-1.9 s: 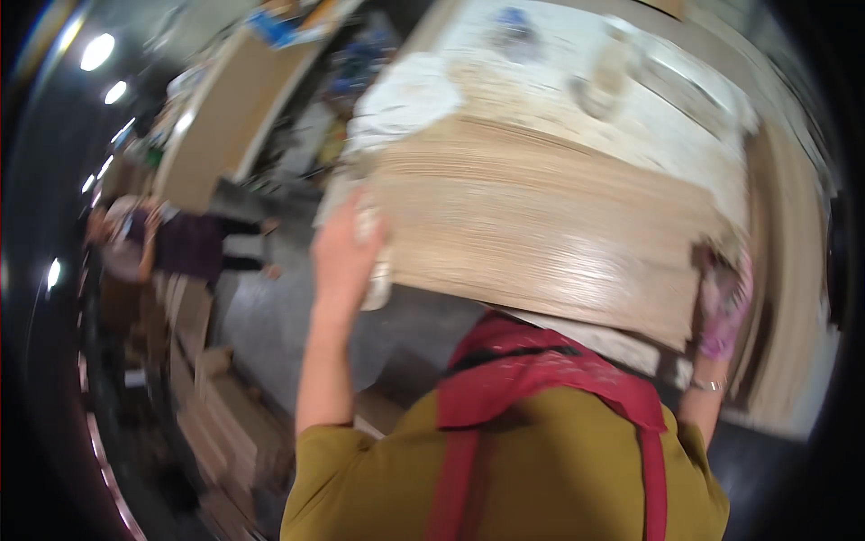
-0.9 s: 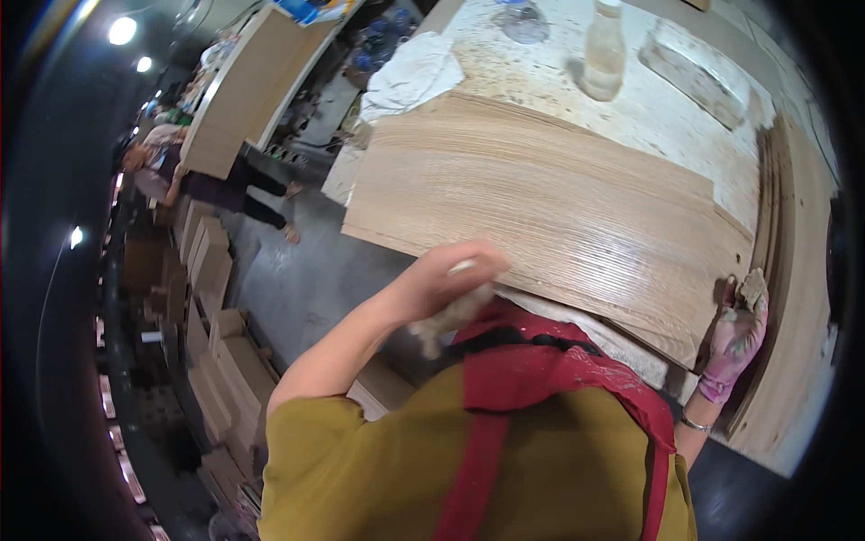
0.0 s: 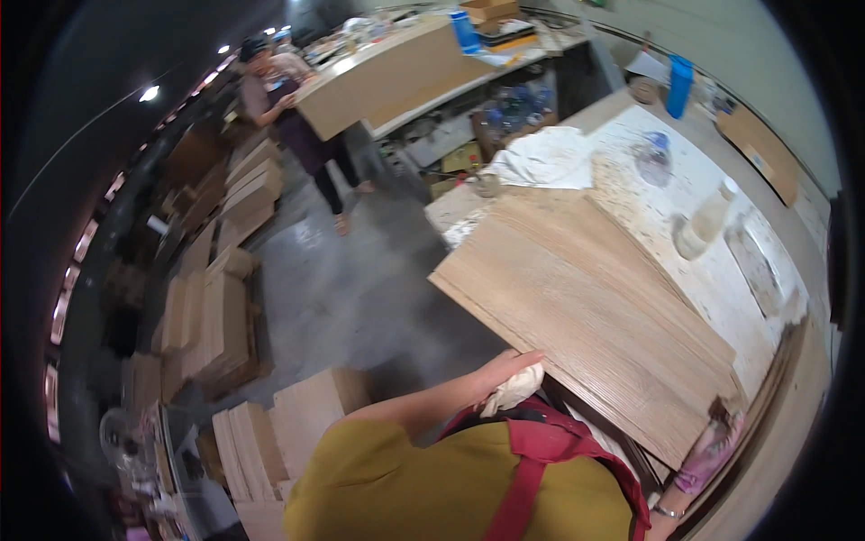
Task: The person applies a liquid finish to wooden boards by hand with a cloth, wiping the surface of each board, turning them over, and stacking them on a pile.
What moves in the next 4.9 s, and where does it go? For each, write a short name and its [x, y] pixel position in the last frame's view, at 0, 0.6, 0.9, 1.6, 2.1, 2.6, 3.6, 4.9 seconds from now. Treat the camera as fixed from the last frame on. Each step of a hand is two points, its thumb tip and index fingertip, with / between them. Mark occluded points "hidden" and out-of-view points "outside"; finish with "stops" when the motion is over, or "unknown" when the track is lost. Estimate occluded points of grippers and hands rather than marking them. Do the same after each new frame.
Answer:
wood-grain board: [588, 318] [606, 335] [600, 310] [731, 497] [747, 487] [714, 506] [705, 432] [727, 491]
crumpled stained white cloth: [515, 388] [500, 386] [448, 363] [637, 417] [719, 377] [723, 343] [742, 291] hidden
small worn beige pad: [726, 410] [733, 400] [754, 401] hidden hidden hidden outside outside
left hand: [539, 351]/[538, 374] [528, 347]/[531, 360] [483, 312]/[494, 315] [665, 422]/[682, 406] [761, 368]/[754, 390] [773, 323]/[780, 309] [774, 315]/[781, 316] unknown
right hand: [733, 423]/[736, 401] [739, 409]/[742, 392] [759, 422]/[764, 405] unknown

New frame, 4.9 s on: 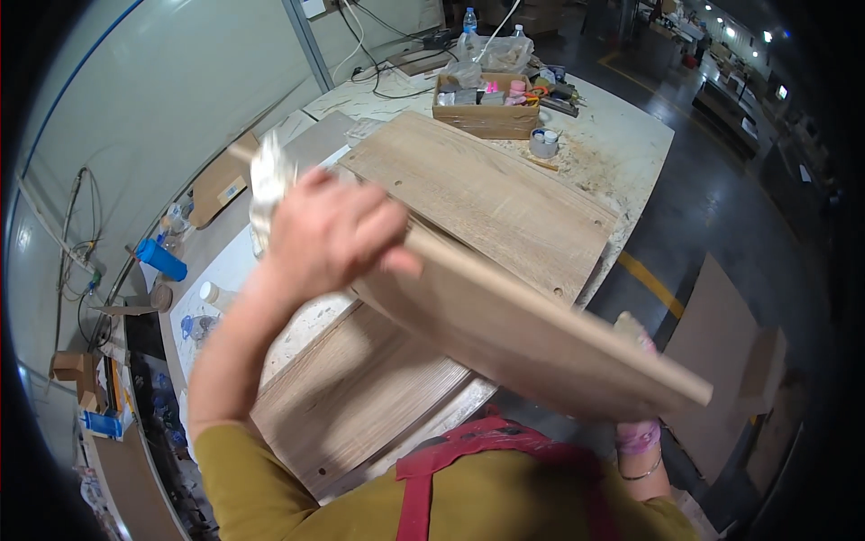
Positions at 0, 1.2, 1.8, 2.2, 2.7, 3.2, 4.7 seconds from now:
wood-grain board: [480, 311] [511, 218] [474, 197] stops
crumpled stained white cloth: [269, 183] [419, 224] [393, 311] [303, 444] [267, 463] stops
small worn beige pad: [630, 329] [666, 272] [708, 239] [483, 277] [220, 408] [224, 408] [407, 273]
left hand: [423, 270]/[375, 226] [497, 281]/[506, 250] [466, 283]/[452, 277] [347, 427]/[325, 410] [297, 449]/[277, 434] [299, 450]/[280, 435] [269, 451]/[258, 436]
right hand: [642, 347]/[627, 321] [670, 277]/[679, 269] [715, 247]/[716, 228] [499, 280]/[481, 255] [220, 415]/[214, 403] [226, 414]/[219, 406] [399, 278]/[403, 261]

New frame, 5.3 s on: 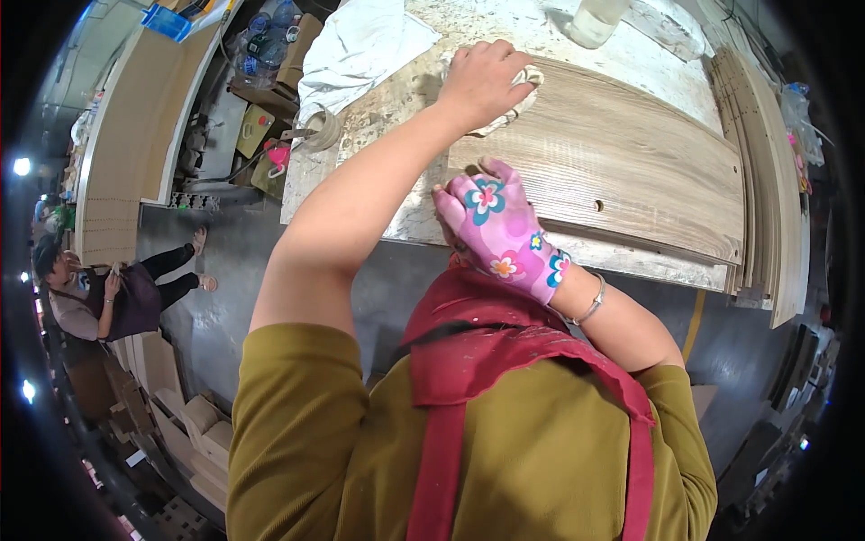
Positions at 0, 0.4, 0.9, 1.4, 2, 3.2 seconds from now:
crumpled stained white cloth: [507, 97] [508, 95] [496, 98] [481, 94] [472, 92] [506, 190]
small worn beige pad: [466, 176] [510, 206] [557, 242] [632, 256] [705, 259] [738, 218]
left hand: [529, 87]/[528, 63] [525, 85]/[523, 60] [515, 82]/[518, 60] [497, 78]/[504, 57] [480, 78]/[489, 60] [552, 232]/[573, 214]
right hand: [459, 215]/[444, 200] [491, 228]/[478, 205] [563, 234]/[576, 214] [634, 253]/[646, 251] [702, 259]/[709, 252] [746, 219]/[741, 205]

